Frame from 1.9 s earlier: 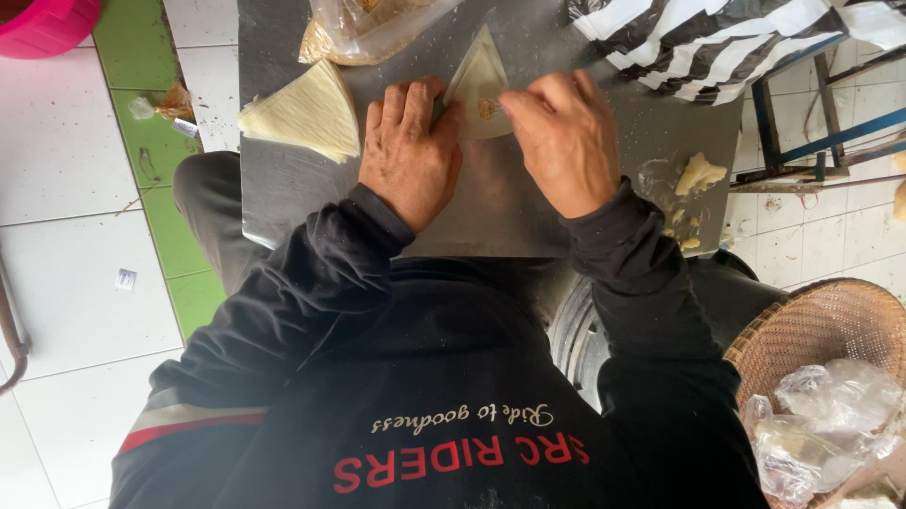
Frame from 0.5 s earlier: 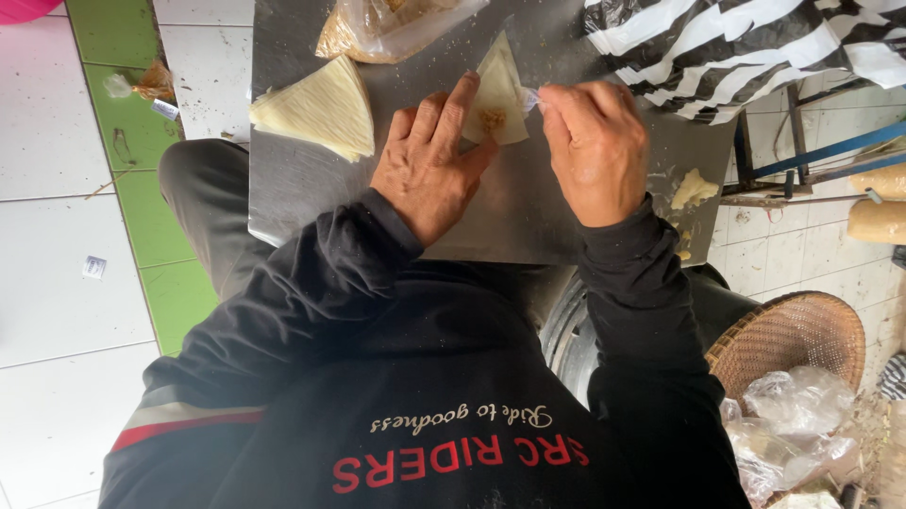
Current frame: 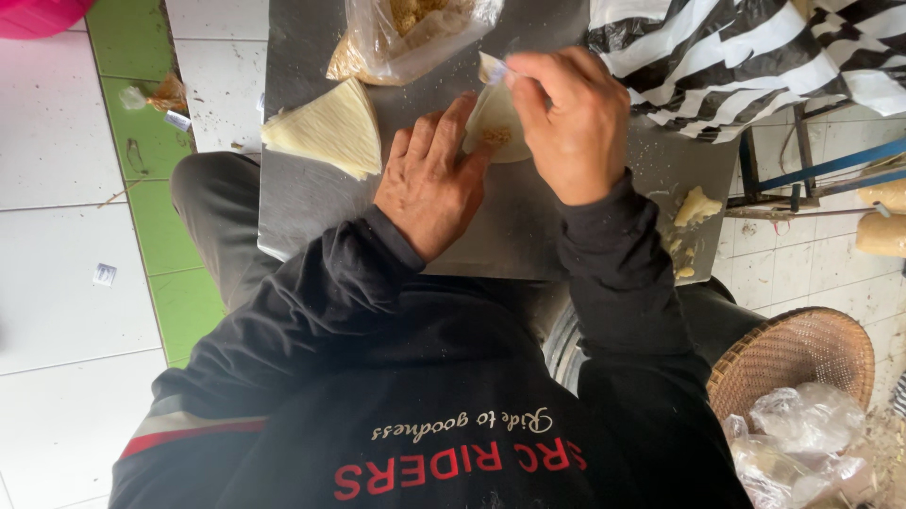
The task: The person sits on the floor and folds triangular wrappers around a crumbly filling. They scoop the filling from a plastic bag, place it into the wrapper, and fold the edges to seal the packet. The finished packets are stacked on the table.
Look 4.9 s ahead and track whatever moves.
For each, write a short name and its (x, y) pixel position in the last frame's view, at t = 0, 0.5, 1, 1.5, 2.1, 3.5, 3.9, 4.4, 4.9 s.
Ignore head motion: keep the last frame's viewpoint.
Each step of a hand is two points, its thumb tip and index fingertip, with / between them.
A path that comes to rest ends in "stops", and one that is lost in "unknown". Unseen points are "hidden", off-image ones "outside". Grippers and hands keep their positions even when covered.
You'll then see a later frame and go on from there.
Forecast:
small white plastic scoop: (493, 69) outside outside (519, 131) (511, 142) (462, 5) hidden hidden hidden
left hand: (468, 172)/(485, 142) (469, 169)/(480, 138) (466, 170)/(480, 137) (462, 171)/(480, 134) (469, 174)/(498, 143) (470, 161)/(462, 147) (472, 160)/(465, 153) (476, 163)/(480, 154) (474, 170)/(477, 158)
right hand: (515, 71)/(518, 58) outside outside (532, 130)/(535, 120) (535, 149)/(522, 134) (546, 87)/(565, 30) (527, 163)/(566, 119) (527, 159)/(580, 112) (506, 161)/(537, 112)

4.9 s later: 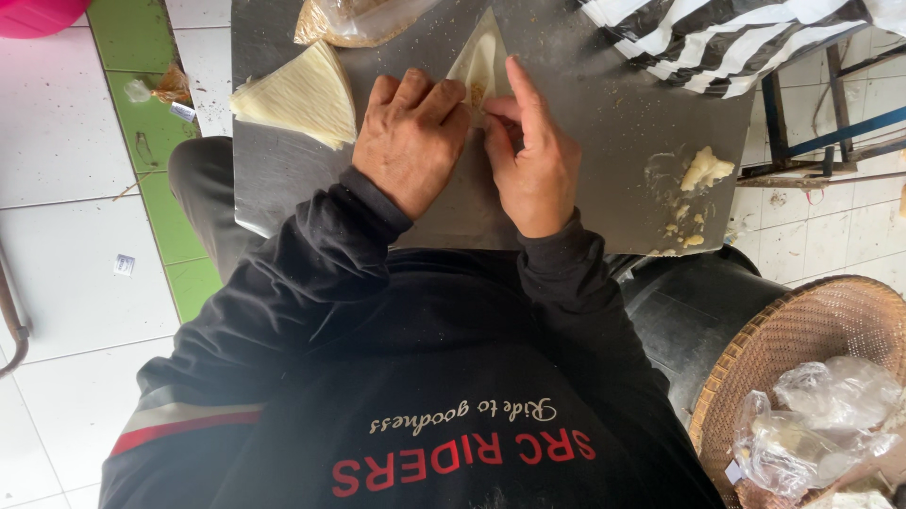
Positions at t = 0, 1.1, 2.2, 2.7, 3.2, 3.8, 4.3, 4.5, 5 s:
left hand: (455, 130)/(457, 116) (459, 110)/(474, 81) (468, 73)/(468, 61) (467, 71)/(472, 65) (472, 79)/(474, 69) (472, 66)/(475, 63) (473, 75)/(479, 65) (473, 74)/(479, 64) (468, 64)/(473, 50)
right hand: (490, 119)/(515, 58) (495, 119)/(492, 51) (501, 69)/(501, 9) (497, 90)/(506, 27) (507, 81)/(511, 22) (499, 83)/(512, 18) (504, 76)/(508, 11) (500, 79)/(510, 20) (497, 75)/(502, 11)

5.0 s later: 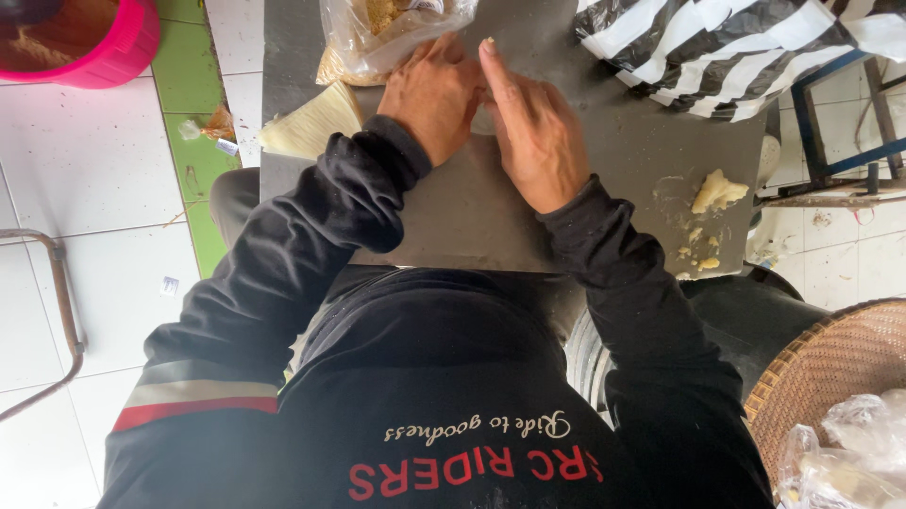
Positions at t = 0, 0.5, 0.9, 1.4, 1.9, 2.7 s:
triangular pastry wrapper with filling: (483, 99) (477, 91) (469, 78) (488, 38) outside outside
left hand: (471, 96)/(476, 84) (452, 144)/(460, 111) (478, 170)/(471, 135) (474, 170)/(470, 133) (475, 173)/(470, 132) (463, 162)/(457, 127)
right hand: (497, 105)/(493, 50) (503, 113)/(481, 85) (502, 109)/(479, 66) (519, 35)/outside (528, 33)/outside outside

